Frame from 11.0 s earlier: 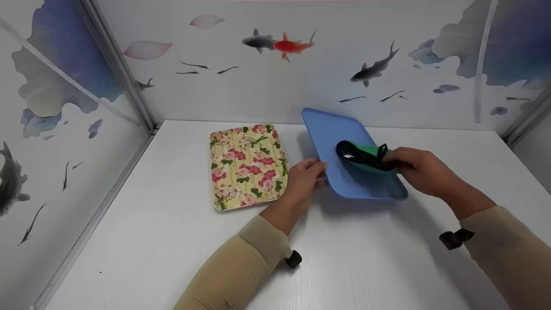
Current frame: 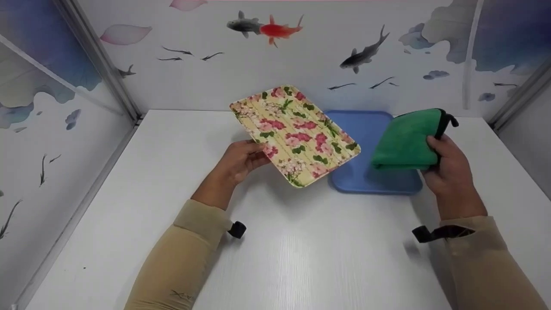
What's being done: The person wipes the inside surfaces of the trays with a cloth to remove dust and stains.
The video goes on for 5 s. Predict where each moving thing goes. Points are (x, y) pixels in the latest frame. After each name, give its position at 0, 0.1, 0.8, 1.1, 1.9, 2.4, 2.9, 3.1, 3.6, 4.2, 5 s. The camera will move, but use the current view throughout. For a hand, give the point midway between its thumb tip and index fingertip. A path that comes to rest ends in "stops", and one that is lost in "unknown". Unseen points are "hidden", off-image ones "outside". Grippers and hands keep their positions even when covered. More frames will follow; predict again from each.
yellow floral tray: (295, 135) (296, 136) (294, 136) (292, 135) (294, 135) (297, 137) (301, 137) (302, 138) (303, 139) stops
green cloth with black trim: hidden (406, 140) (369, 130) (351, 137) (342, 141) (336, 149) (322, 158) (320, 156) (310, 144) (315, 132) (311, 119)
left hand: (271, 144) (271, 143) (270, 141) (271, 139) (274, 140) (276, 141) (278, 141) (279, 142) (281, 144) (282, 145) (286, 145)

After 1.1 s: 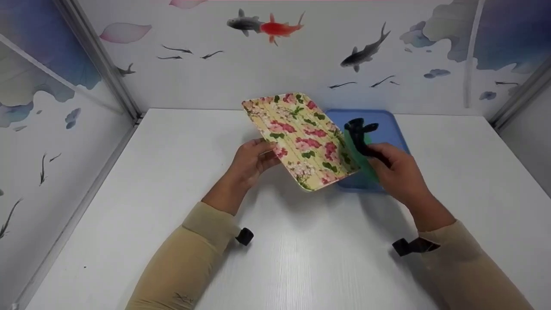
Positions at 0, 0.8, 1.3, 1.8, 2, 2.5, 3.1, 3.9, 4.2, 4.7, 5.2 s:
yellow floral tray: (301, 140) (303, 141) (307, 143) (311, 144) (312, 144) (312, 145) (311, 148) (314, 149) stops
green cloth with black trim: (362, 149) (352, 153) (345, 159) (331, 166) (329, 164) (320, 150) (325, 140) (323, 127) (316, 121) (303, 112) (291, 107)
left hand: (280, 142) (283, 143) (285, 144) (287, 145) (288, 146) (289, 148) (291, 149) (294, 149) stops
right hand: (370, 154) (357, 175) (348, 183) (330, 192) (327, 188) (320, 175) (331, 164) (322, 142) (315, 135) (301, 127) (288, 126)

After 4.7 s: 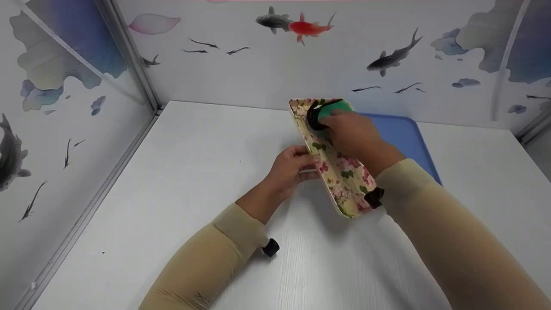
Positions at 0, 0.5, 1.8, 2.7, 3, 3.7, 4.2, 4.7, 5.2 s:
yellow floral tray: (337, 157) (335, 156) (336, 155) (332, 151) (331, 148) (329, 146) (331, 148) (334, 148) (338, 150)
green cloth with black trim: (328, 115) (316, 109) (327, 133) (337, 155) (341, 163) (355, 164) (372, 160) (377, 156) (373, 144)
left hand: (319, 154) (319, 155) (316, 154) (312, 151) stops
right hand: (325, 130) (312, 128) (325, 162) (343, 185) (349, 195) (370, 189) (387, 185) (395, 183) (388, 170)

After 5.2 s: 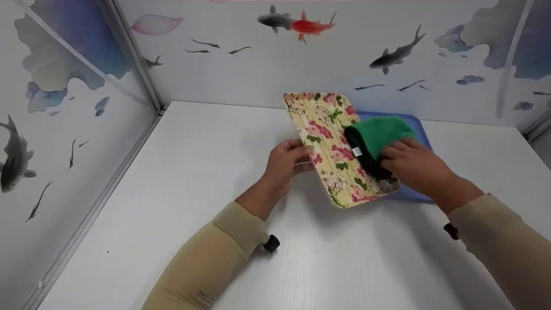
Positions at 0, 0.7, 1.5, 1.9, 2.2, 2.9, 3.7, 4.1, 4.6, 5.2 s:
green cloth with black trim: (376, 143) (369, 126) (359, 113) (349, 110) (341, 108) (318, 106) (335, 114) (344, 111) (353, 115) (342, 116)
right hand: (391, 168) (380, 149) (364, 133) (352, 127) (343, 126) (315, 129) (343, 136) (354, 137) (362, 138) (346, 140)

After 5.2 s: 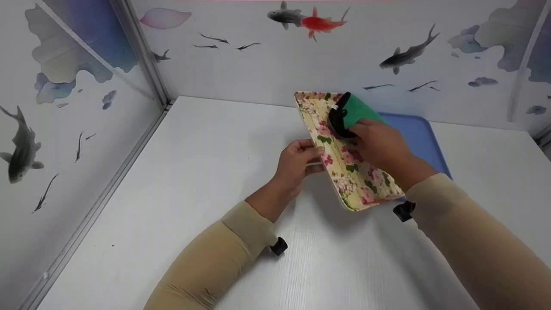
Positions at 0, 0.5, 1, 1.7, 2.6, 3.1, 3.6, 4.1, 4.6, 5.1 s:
yellow floral tray: (350, 150) (344, 149) (340, 147) (345, 147) (343, 147) (339, 146) (337, 146) (338, 146) (336, 144) (331, 142)
green cloth with black trim: (351, 115) (333, 120) (331, 124) (345, 127) (354, 127) (341, 136) (340, 148) (348, 158) (359, 153) (368, 156)
left hand: (325, 148) (322, 147) (320, 145) (321, 145) (320, 145) (318, 145) (317, 143) (317, 143) (316, 141) (313, 140)
right hand: (354, 140) (336, 146) (336, 152) (362, 152) (361, 154) (349, 162) (353, 178) (367, 185) (379, 176) (383, 178)

